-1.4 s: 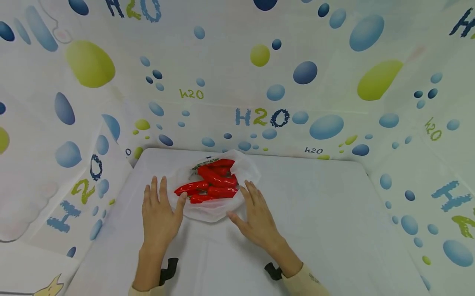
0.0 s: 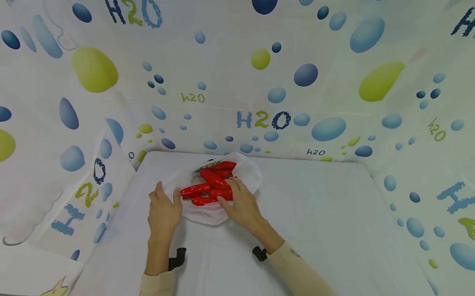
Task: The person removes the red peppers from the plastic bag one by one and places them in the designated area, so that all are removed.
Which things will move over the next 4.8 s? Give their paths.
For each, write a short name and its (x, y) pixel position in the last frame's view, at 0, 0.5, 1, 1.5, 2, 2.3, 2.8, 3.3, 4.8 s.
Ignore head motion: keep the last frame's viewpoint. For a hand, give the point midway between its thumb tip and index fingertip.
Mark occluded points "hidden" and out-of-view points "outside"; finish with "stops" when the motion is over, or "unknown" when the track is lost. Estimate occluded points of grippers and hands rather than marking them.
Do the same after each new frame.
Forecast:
red pepper: (215, 179) (215, 179) (214, 180) (213, 179) (213, 179) (214, 178) (213, 180) (214, 180) (228, 179)
right hand: (217, 190) (212, 186) (212, 183) (213, 181) (214, 181) (214, 181) (214, 183) (215, 184) (230, 186)

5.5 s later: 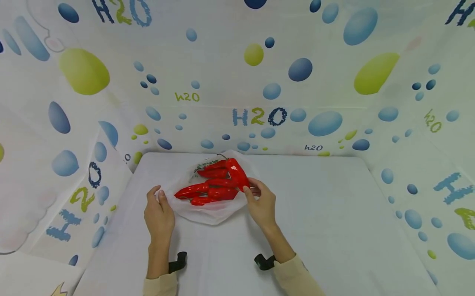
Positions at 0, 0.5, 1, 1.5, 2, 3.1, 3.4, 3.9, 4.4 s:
red pepper: (238, 174) (254, 169) (267, 168) (277, 168) (285, 170) (288, 177) stops
right hand: (240, 183) (254, 179) (266, 179) (276, 179) (283, 180) (286, 185) stops

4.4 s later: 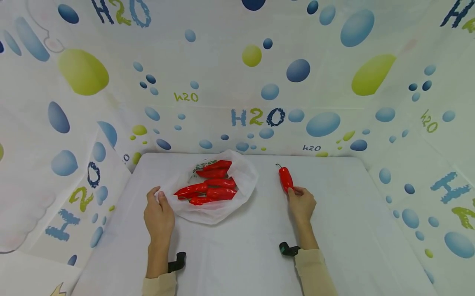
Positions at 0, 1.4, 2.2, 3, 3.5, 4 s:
right hand: (287, 188) (267, 177) (223, 190) (225, 192) (226, 194) (226, 197)

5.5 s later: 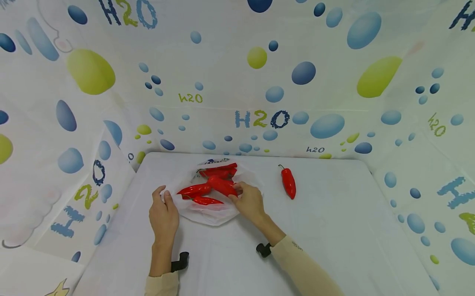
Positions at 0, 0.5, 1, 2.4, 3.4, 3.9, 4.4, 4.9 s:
red pepper: (223, 186) (222, 185) (226, 183) (249, 176) (275, 167) (286, 168) (295, 167) (299, 170)
right hand: (225, 192) (224, 191) (228, 190) (248, 185) (271, 179) (282, 178) (290, 179) (294, 181)

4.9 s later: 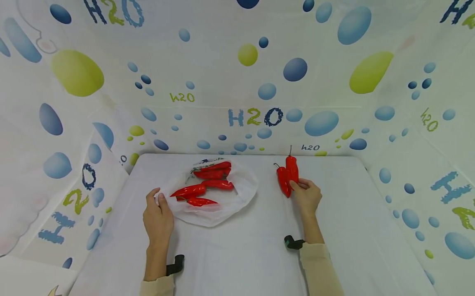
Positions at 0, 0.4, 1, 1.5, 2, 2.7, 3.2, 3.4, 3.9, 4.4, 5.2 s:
red pepper: (292, 169) (294, 172) (295, 175) (295, 179) (294, 180) stops
right hand: (290, 180) (292, 182) (292, 185) (293, 187) (293, 188) (295, 182) (270, 174) (260, 175) (241, 182) (225, 189) (209, 198)

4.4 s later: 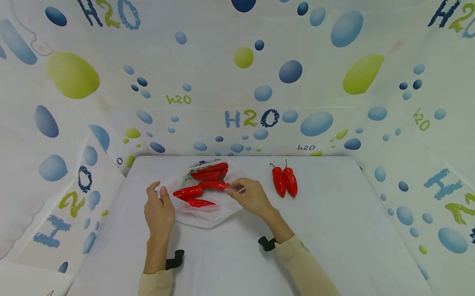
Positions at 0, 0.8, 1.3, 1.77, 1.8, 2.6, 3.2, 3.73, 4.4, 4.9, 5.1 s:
red pepper: (200, 202) (200, 202) (198, 203) (199, 204) (199, 204) (201, 204) (206, 197) (209, 194) (217, 188) (223, 187) (226, 186)
right hand: (222, 190) (207, 199) (204, 204) (202, 205) (202, 205) (204, 205) (207, 198) (210, 196) (219, 192) (225, 191) (228, 190)

